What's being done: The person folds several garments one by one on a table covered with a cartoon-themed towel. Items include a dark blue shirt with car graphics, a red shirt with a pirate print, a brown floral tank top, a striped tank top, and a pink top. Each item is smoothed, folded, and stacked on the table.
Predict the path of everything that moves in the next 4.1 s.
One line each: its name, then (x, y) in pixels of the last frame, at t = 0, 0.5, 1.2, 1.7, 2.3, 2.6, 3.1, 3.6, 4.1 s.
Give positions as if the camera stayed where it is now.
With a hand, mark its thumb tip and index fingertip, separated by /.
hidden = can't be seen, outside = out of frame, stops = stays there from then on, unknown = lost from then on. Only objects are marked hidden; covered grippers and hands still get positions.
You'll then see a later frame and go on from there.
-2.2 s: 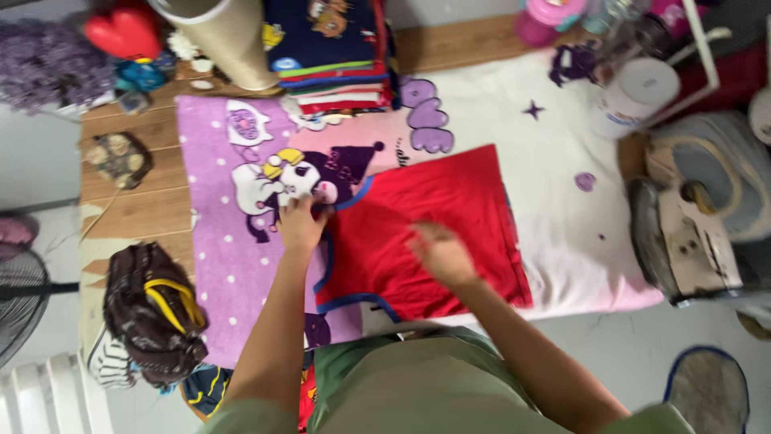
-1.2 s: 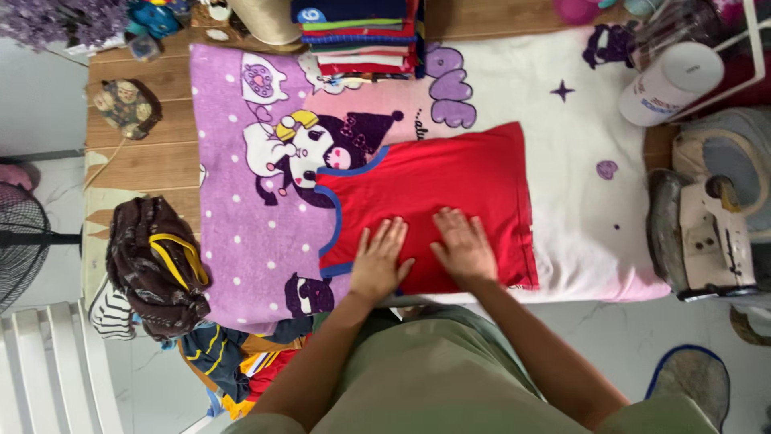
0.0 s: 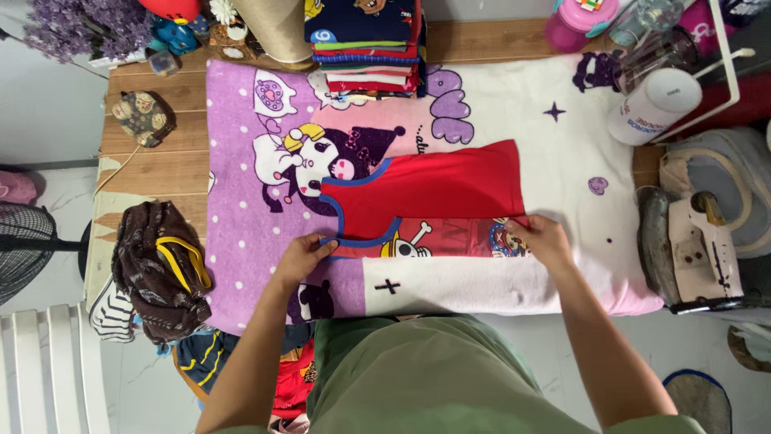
red tank top with pirate print: (424, 203) (426, 197) (428, 195) (428, 198) (437, 206) (429, 216) (423, 218) (420, 216) (433, 225)
left hand: (335, 246)/(332, 250) (401, 226)/(392, 211) (434, 247)/(434, 223) (391, 192)/(383, 174) (391, 175)/(389, 166) (385, 229)/(383, 217) (394, 214)/(379, 185) (330, 231)/(307, 218) (339, 256)/(333, 253)
right hand: (511, 222)/(514, 223) (510, 208)/(517, 212) (423, 231)/(428, 199) (498, 183)/(522, 160) (517, 149)/(523, 148) (518, 211)/(525, 202) (426, 214)/(435, 185) (452, 198)/(458, 180) (340, 225)/(326, 210)

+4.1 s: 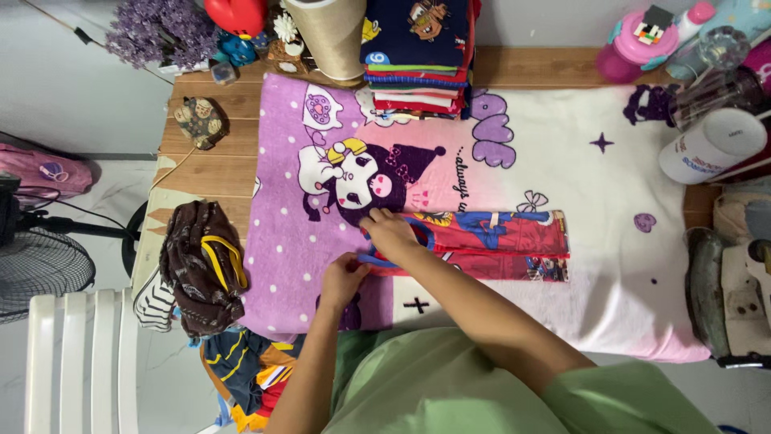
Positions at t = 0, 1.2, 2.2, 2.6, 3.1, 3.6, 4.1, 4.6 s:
red tank top with pirate print: (464, 245) (501, 231) (514, 225) (469, 207) (402, 7) outside (439, 31) (369, 150)
left hand: (368, 266)/(362, 262) (432, 216)/(444, 197) (477, 240)/(479, 218) (457, 201)/(456, 195) (368, 30)/(359, 38) (370, 32)/(358, 53) (395, 66)/(394, 49) (343, 147)/(345, 148)
right hand: (372, 236)/(360, 219) (465, 243)/(471, 229) (537, 217)/(539, 212) (498, 196)/(493, 196) (433, 1)/(434, 8) (433, 21)/(461, 42) (480, 39)/(466, 49) (391, 153)/(388, 143)

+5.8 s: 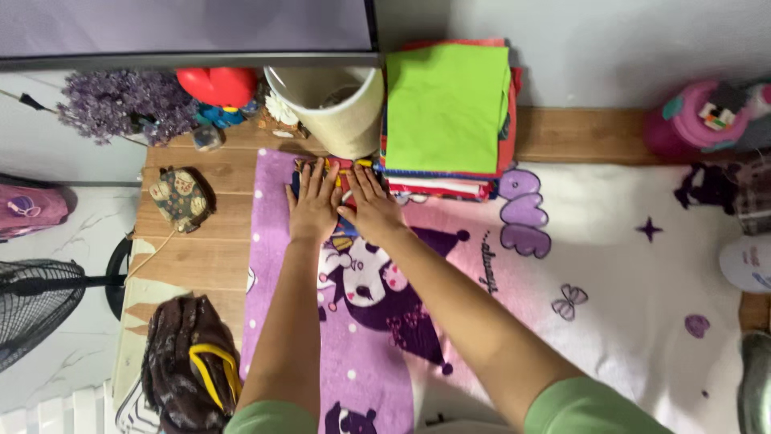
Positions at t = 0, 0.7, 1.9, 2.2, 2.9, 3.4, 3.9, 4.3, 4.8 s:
red tank top with pirate print: (340, 199) (335, 218) stops
brown floral tank top with yellow trim: (190, 364) (190, 364) (200, 350) (255, 314) (321, 355) (327, 359) (378, 367) (439, 344) (443, 349)
black and white striped tank top: (135, 407) (135, 407) (135, 407) outside outside stops
light pink top: hidden hidden hidden (155, 419) (214, 416) stops
left hand: (339, 189)/(335, 163) (352, 339)/(377, 348) (177, 366)/(162, 365) (216, 344)/(227, 342) (464, 354)/(462, 353) (395, 384)/(381, 360) (448, 406)/(433, 363) (391, 393)/(379, 346) (392, 414)/(377, 376)
right hand: (339, 207)/(352, 170) (378, 346)/(372, 357) (333, 360)/(324, 368) (293, 386)/(287, 372) (462, 341)/(467, 367) (473, 360)/(470, 379) (504, 347)/(499, 336) (541, 348)/(566, 321) (523, 353)/(536, 334)

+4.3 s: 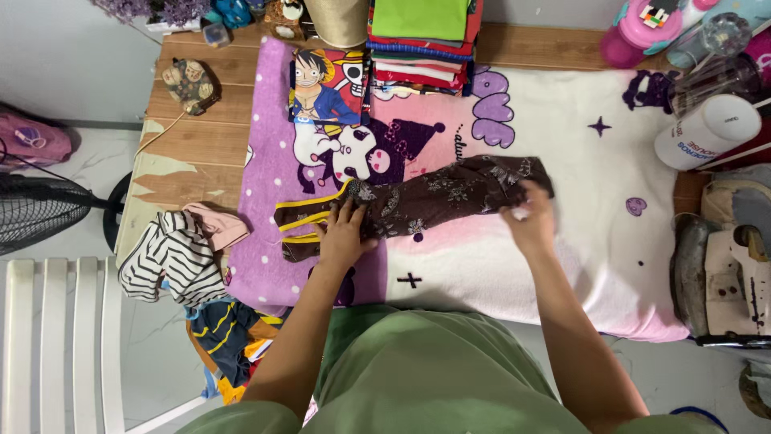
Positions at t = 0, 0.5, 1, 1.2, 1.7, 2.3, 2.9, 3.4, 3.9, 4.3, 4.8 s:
brown floral tank top with yellow trim: (416, 203) (419, 207) (414, 228) (409, 244) (410, 241) (439, 224) (500, 94) (445, 187) (436, 208) (435, 208) (428, 209)
left hand: (372, 244)/(362, 202) (373, 259)/(360, 228) (342, 217)/(335, 202) (352, 245)/(347, 226) (359, 234)/(353, 224) (329, 216)/(337, 194) (308, 101)/(316, 81) (349, 256)/(358, 244) (323, 238)/(317, 228) (316, 214)/(304, 210) (330, 217)/(324, 198)
right hand: (506, 210)/(528, 185) (490, 215)/(502, 200) (502, 243)/(503, 240) (478, 252)/(488, 234) (448, 262)/(466, 246) (556, 221)/(553, 203) (694, 100)/(671, 84) (563, 274)/(552, 265) (538, 280)/(538, 268) (466, 241)/(473, 214) (475, 235)/(492, 207)

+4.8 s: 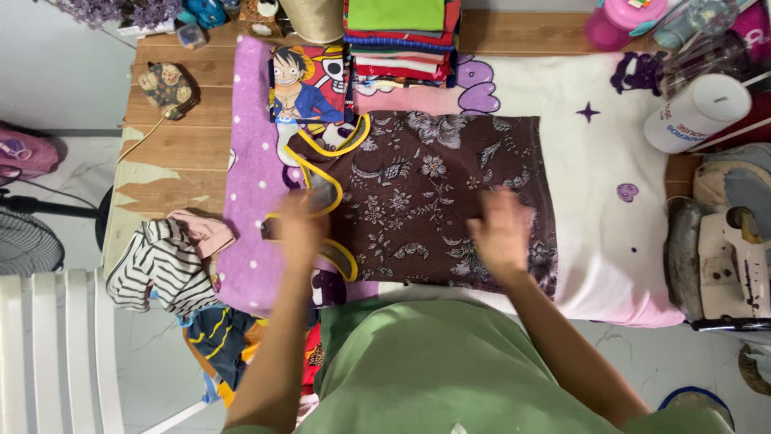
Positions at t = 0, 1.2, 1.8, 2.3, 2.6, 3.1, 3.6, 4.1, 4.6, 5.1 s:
brown floral tank top with yellow trim: (422, 199) (428, 200) (430, 193) (427, 199) (425, 196) (418, 201) (424, 194) (426, 201) (426, 198) (434, 228)
left hand: (322, 214)/(315, 195) (297, 140)/(284, 134) (419, 151)/(418, 127) (384, 171)/(373, 141) (406, 225)/(401, 196) (357, 223)/(343, 193) (365, 225)/(357, 198) (317, 235)/(288, 209) (283, 229)/(286, 224) (175, 229)/(185, 208)
right hand: (470, 223)/(487, 194) (536, 117)/(552, 119) (444, 152)/(442, 128) (498, 164)/(515, 137) (440, 229)/(434, 200) (486, 226)/(506, 198) (491, 220)/(513, 195) (542, 245)/(554, 253) (572, 240)/(570, 236) (683, 210)/(685, 222)

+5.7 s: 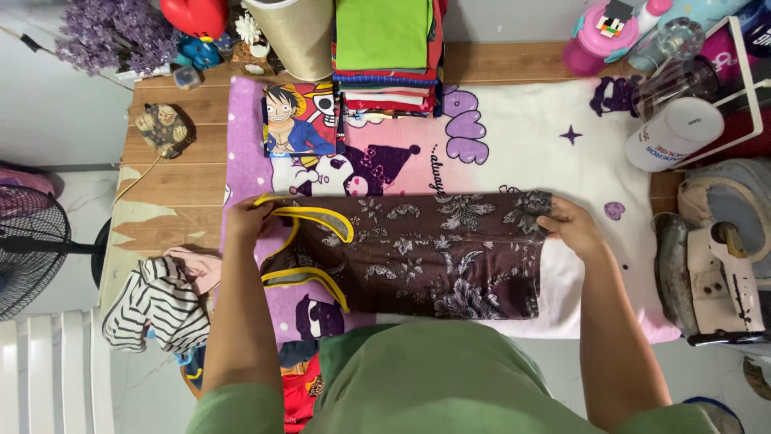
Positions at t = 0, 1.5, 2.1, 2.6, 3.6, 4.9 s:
brown floral tank top with yellow trim: (412, 253) (411, 253) (405, 230) (407, 232) (411, 238) (398, 235)
left hand: (271, 202)/(270, 196) (357, 323)/(365, 289) (349, 231)/(339, 235) (307, 275)/(307, 255) (392, 245)/(386, 215) (264, 273)/(250, 266)
right hand: (541, 222)/(543, 198) (511, 325)/(517, 299) (518, 228)/(531, 228) (532, 237)/(552, 232) (466, 230)/(480, 203) (292, 227)/(278, 212)

